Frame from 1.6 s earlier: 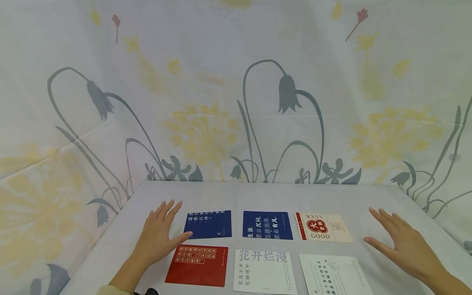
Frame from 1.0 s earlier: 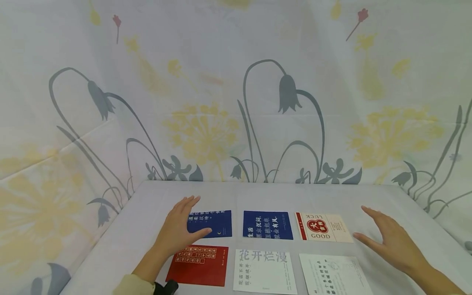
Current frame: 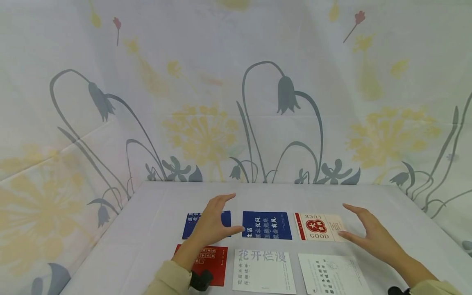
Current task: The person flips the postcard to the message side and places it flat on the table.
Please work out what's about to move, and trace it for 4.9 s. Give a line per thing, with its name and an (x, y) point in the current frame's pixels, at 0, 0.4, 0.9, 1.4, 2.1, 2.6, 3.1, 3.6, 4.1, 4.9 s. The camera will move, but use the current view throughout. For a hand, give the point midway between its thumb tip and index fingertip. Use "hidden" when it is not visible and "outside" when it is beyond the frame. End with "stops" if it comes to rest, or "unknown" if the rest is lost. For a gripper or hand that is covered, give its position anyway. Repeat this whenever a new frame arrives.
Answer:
red and cream GOOD LUCK postcard: (322, 227) (322, 227) (322, 227) (322, 227) (322, 227) (322, 227) (322, 227) (323, 225) (323, 223) (325, 216)
left hand: (242, 210) (258, 211) (276, 210) (293, 212) (307, 224) (308, 228) (306, 229) (308, 226) (305, 219) (301, 209)
right hand: (342, 217) (338, 216) (333, 215) (330, 215) (329, 223) (332, 229) (332, 230) (332, 229) (341, 222) (348, 211)

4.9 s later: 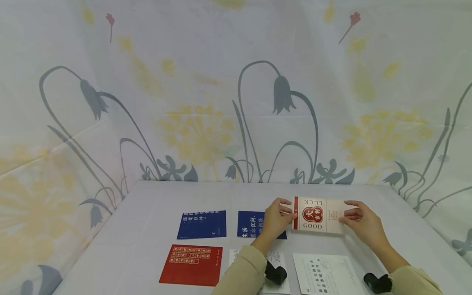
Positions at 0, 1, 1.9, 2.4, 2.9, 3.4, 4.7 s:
red and cream GOOD LUCK postcard: (319, 216) (319, 212) (320, 215) (317, 217) (317, 217) (317, 222) (317, 229)
left hand: (296, 209) (294, 209) (293, 212) (292, 213) (291, 213) (291, 218) (294, 225)
right hand: (342, 210) (344, 209) (344, 211) (340, 214) (340, 216) (341, 220) (340, 229)

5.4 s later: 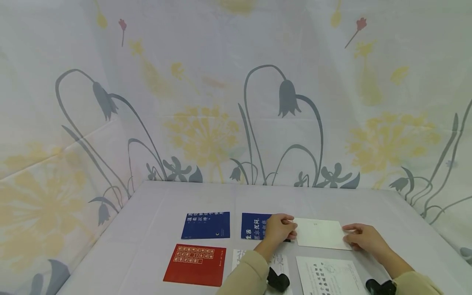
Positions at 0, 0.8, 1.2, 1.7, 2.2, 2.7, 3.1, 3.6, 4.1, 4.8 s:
white postcard with small dark text: (332, 279) (332, 279) (332, 279) (332, 279) (332, 279) (332, 279) (332, 279) (331, 276) (331, 273) (332, 268)
left hand: (297, 222) (297, 223) (299, 229) (302, 240) (307, 255) (312, 275) (310, 279) (310, 278) (309, 277) (308, 261)
right hand: (345, 232) (347, 231) (346, 234) (343, 243) (344, 258) (346, 273) (345, 278) (348, 272) (348, 269) (359, 258)

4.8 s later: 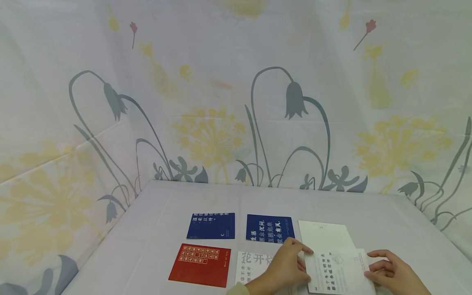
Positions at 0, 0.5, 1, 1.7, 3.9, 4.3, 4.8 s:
white postcard with small dark text: (339, 272) (337, 267) (338, 260) (337, 260) (340, 281) stops
left hand: (313, 264) (311, 257) (309, 252) (311, 258) (313, 269) stops
right hand: (366, 263) (364, 266) (370, 260) (372, 259) (367, 276) (369, 279) (367, 274)

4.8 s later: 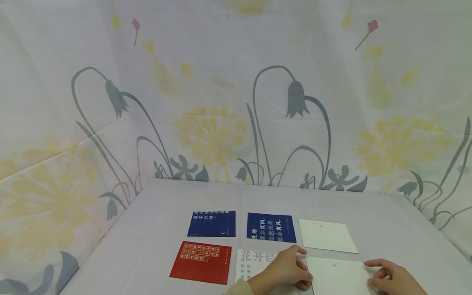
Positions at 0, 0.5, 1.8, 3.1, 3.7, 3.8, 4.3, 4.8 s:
white postcard with small dark text: (341, 279) (336, 269) stops
left hand: (313, 264) (305, 254) (271, 231) (254, 221) (254, 222) (254, 224) stops
right hand: (367, 272) (353, 259) (320, 237) (294, 222) (285, 223) (284, 224) (284, 232) (285, 234)

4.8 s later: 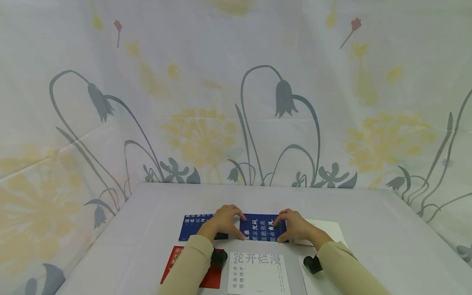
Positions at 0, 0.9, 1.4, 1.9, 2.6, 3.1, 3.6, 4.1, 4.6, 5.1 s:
blue postcard with large white characters: (263, 228) (264, 224) (261, 219) (258, 211) (258, 210) (257, 210) (256, 214) (255, 215) (255, 217) (256, 219)
left hand: (247, 228) (248, 227) (243, 215) (237, 207) (234, 209) (233, 210) (233, 210) (233, 211) (233, 213) (235, 216)
right hand: (278, 234) (280, 225) (282, 218) (284, 209) (284, 210) (283, 211) (283, 212) (281, 213) (281, 212) (280, 218)

